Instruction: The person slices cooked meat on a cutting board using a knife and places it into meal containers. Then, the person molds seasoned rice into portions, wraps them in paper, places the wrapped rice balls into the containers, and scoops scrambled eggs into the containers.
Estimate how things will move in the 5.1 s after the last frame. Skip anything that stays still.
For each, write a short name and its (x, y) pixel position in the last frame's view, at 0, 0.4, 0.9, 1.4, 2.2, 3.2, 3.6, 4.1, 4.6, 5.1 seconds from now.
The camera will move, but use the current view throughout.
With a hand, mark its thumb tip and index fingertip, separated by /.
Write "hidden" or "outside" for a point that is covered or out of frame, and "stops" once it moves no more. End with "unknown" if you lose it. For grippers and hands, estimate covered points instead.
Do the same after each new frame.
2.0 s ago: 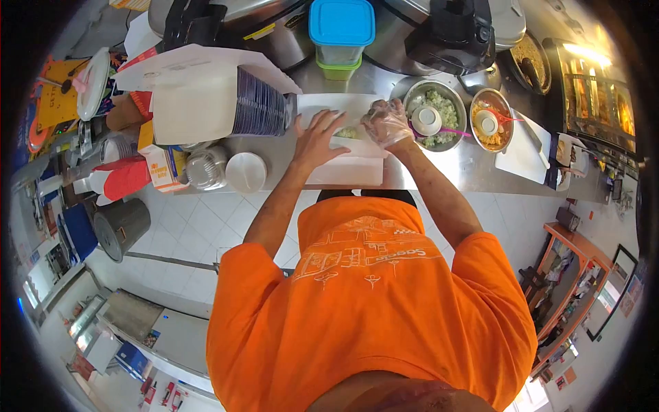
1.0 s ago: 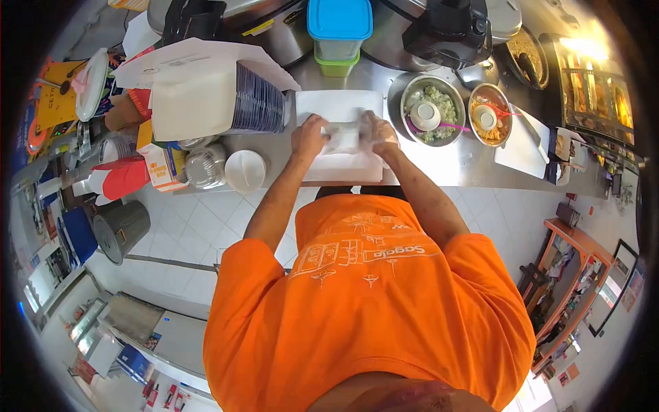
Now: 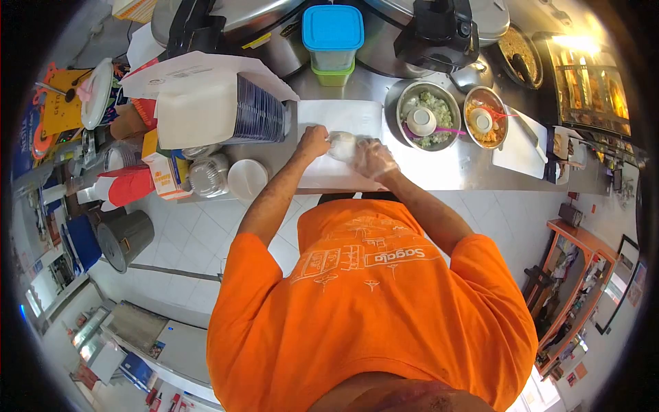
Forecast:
paper-wrapped rice ball: (342, 146) (343, 146) (346, 138) (413, 120) (549, 224) (565, 147) (565, 145) hidden hidden hidden
small white rice mold bowl: (421, 121) (421, 121) (421, 121) (421, 121) (421, 121) (421, 121) (421, 121) (421, 121) (379, 105) (388, 100)
magenta plastic rice spoon: (448, 130) (448, 130) (448, 130) (448, 130) (448, 130) (448, 130) (448, 130) (448, 130) (423, 128) (456, 106)
left hand: (326, 142)/(325, 136) (328, 145)/(326, 136) (327, 122)/(334, 127) (391, 120)/(396, 105) (552, 226)/(556, 209) (556, 173)/(547, 166) (556, 170)/(550, 159) (432, 135)/(433, 103) (390, 118)/(380, 106) (374, 101)/(383, 92)
right hand: (362, 154)/(360, 143) (364, 160)/(360, 150) (351, 149)/(348, 145) (408, 144)/(415, 133) (555, 225)/(551, 215) (568, 141)/(564, 141) (574, 143)/(575, 141) (527, 154)/(525, 153) (437, 134)/(438, 132) (462, 126)/(465, 124)

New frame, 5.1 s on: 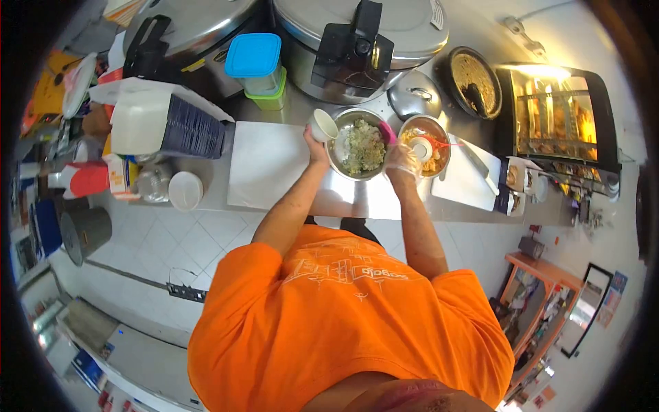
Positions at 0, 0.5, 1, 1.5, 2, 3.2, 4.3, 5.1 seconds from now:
small white rice mold bowl: (322, 126) (334, 124) (321, 127) (364, 138) (357, 140) (333, 150) (361, 145) (360, 144)
magenta plastic rice spoon: (388, 133) (359, 149) (368, 160) (384, 134) (383, 146) (359, 162) (402, 161) (391, 147)
left hand: (303, 126)/(316, 118) (315, 121)/(327, 115) (318, 125)/(313, 120) (349, 125)/(369, 133) (341, 131)/(361, 136) (312, 148)/(330, 137) (345, 136)/(363, 136) (352, 130)/(360, 131)
right hand: (391, 153)/(396, 151) (361, 157)/(363, 161) (370, 169)/(368, 170) (398, 146)/(394, 142) (393, 163)/(395, 148) (361, 170)/(356, 170) (400, 173)/(405, 156) (381, 161)/(376, 151)

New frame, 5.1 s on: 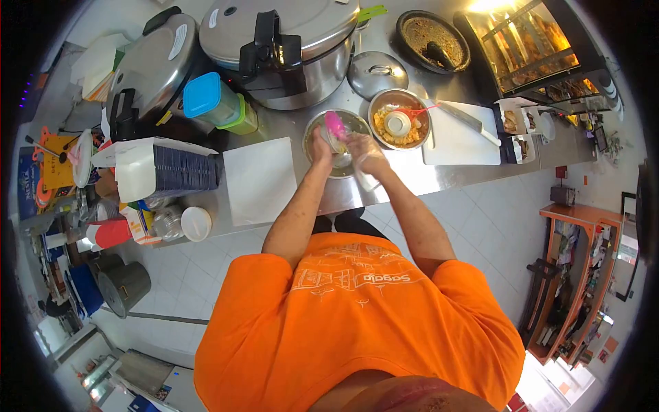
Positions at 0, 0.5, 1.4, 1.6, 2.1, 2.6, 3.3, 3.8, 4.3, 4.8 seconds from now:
small white rice mold bowl: (332, 137) (328, 135) (320, 141) (314, 148) (262, 171) (253, 181) (322, 147) (320, 164) stops
magenta plastic rice spoon: (336, 126) (347, 127) (351, 139) (326, 146) (254, 170) stops
left hand: (316, 126)/(327, 126) (314, 122)/(329, 123) (300, 137)/(316, 132) (298, 143)/(314, 135) (255, 209)/(231, 193) (260, 214)/(233, 197) (251, 220)/(242, 204) (239, 194)/(236, 196) (235, 205)/(234, 203) (230, 203)/(232, 200)
right hand: (351, 146)/(344, 138) (348, 145)/(347, 145) (356, 145)/(356, 143) (337, 141)/(340, 137) (253, 175)/(258, 160) (248, 191)/(252, 169) (306, 152)/(330, 132) (259, 226)/(260, 204) (274, 209)/(274, 198) (287, 197)/(294, 195)

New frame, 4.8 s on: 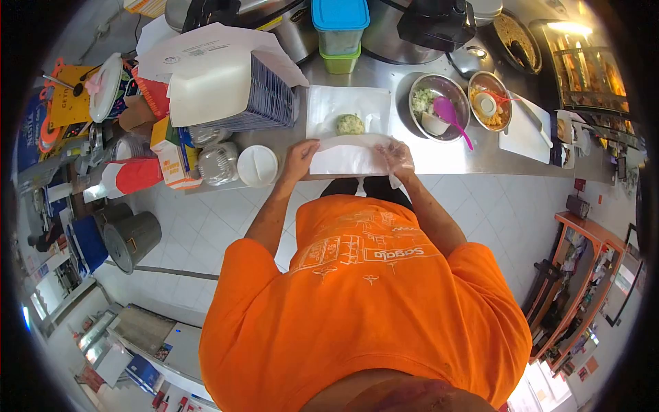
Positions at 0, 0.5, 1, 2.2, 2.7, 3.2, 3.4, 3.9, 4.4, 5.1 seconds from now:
left hand: (317, 145)/(317, 142) (321, 133)/(316, 135) (322, 124)/(315, 113) (349, 124)/(341, 105) (351, 140)/(354, 128) (350, 143)/(351, 131) (349, 141)/(350, 132) (344, 142)/(340, 135) (334, 132)/(332, 121) (332, 147)/(333, 138)
right hand: (380, 149)/(385, 149) (392, 125)/(392, 133) (400, 123)/(401, 127) (366, 142)/(370, 130) (365, 136)/(356, 109) (393, 127)/(387, 122) (376, 137)/(369, 118) (371, 140)/(371, 137) (374, 130)/(380, 125) (371, 139)/(379, 135)

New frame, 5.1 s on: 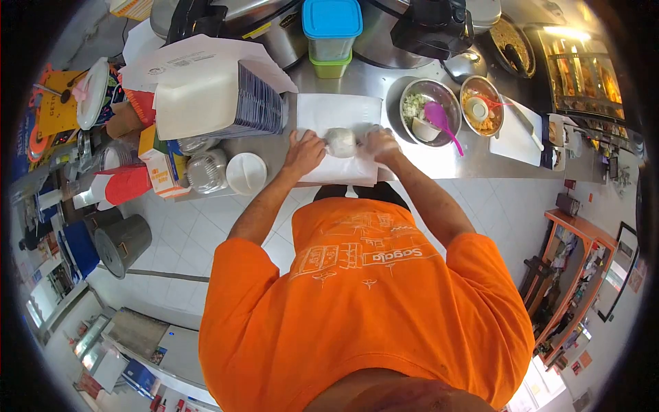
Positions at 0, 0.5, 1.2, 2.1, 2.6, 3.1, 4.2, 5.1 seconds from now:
paper-wrapped rice ball: hidden hidden hidden hidden (563, 135) (563, 135) hidden (591, 169)
rice ball with white wrapping paper: (341, 142) (350, 143) (428, 126) (547, 183) (548, 150) (546, 127) hidden (584, 165)
meal box with light sliced meat: hidden hidden (557, 134) (557, 134) (557, 134) (554, 131) (556, 141) (586, 166)
meal box with dark sliced meat: hidden hidden hidden (568, 136) (568, 136) (568, 136) (564, 158) (593, 168)
meal box with dark sliced meat: hidden hidden (554, 156) (554, 156) (554, 156) (552, 156) (570, 169) (591, 169)
left hand: (321, 154)/(322, 145) (330, 139)/(335, 129) (418, 112)/(411, 83) (554, 176)/(544, 163) (552, 126)/(544, 124) (544, 123)/(542, 119) (558, 144)/(554, 138) (590, 167)/(590, 164)
right hand: (361, 145)/(369, 141) (361, 149)/(356, 140) (415, 145)/(425, 148) (557, 186)/(550, 178) (549, 122)/(548, 121) (582, 160)/(580, 162) (584, 177)/(582, 178) (596, 173)/(595, 171)

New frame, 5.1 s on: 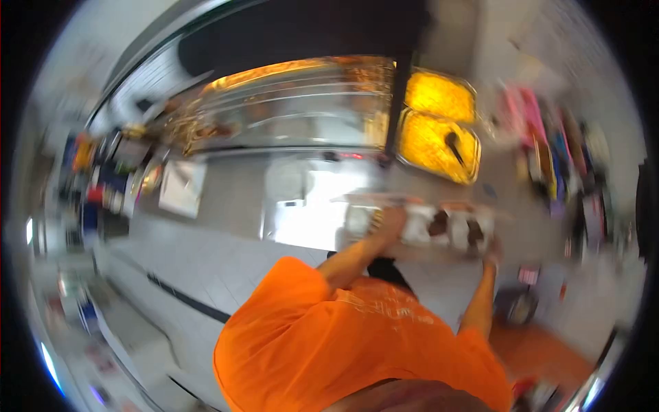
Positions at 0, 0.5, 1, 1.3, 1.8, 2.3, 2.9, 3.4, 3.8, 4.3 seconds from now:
rice ball with white wrapping paper: (357, 219) (372, 213) (372, 213) (372, 213) (372, 213) (372, 213) (372, 213) (372, 213) (372, 213) hidden
meal box with light sliced meat: (369, 221) (387, 214) stops
meal box with dark sliced meat: (471, 232) (484, 230) stops
sliding glass door of food warmer: (309, 108) (281, 115) (220, 125) (198, 130) (185, 129) (195, 126) (195, 126) (195, 126) hidden hidden
white printed order receipt: (170, 70) (170, 70) (170, 70) (170, 70) (170, 70) (146, 99) (378, 98) (502, 96) (499, 103) (426, 143)
left hand: (398, 222)/(398, 216) (219, 138)/(205, 146) (183, 139)/(168, 139) (162, 144)/(148, 147) (141, 146)/(136, 152) (108, 147)/(98, 151) (380, 246)/(311, 172) (555, 158)/(552, 96) (555, 145)/(547, 98) (477, 175)/(449, 133)
right hand: (484, 238)/(491, 235) (493, 204)/(505, 206) (374, 181)/(384, 174) (359, 202)/(371, 195) (379, 225)/(386, 218) (427, 261)/(433, 255) (519, 268)/(525, 263) (552, 255)/(556, 251) (552, 197)/(553, 193) (462, 153)/(453, 141)

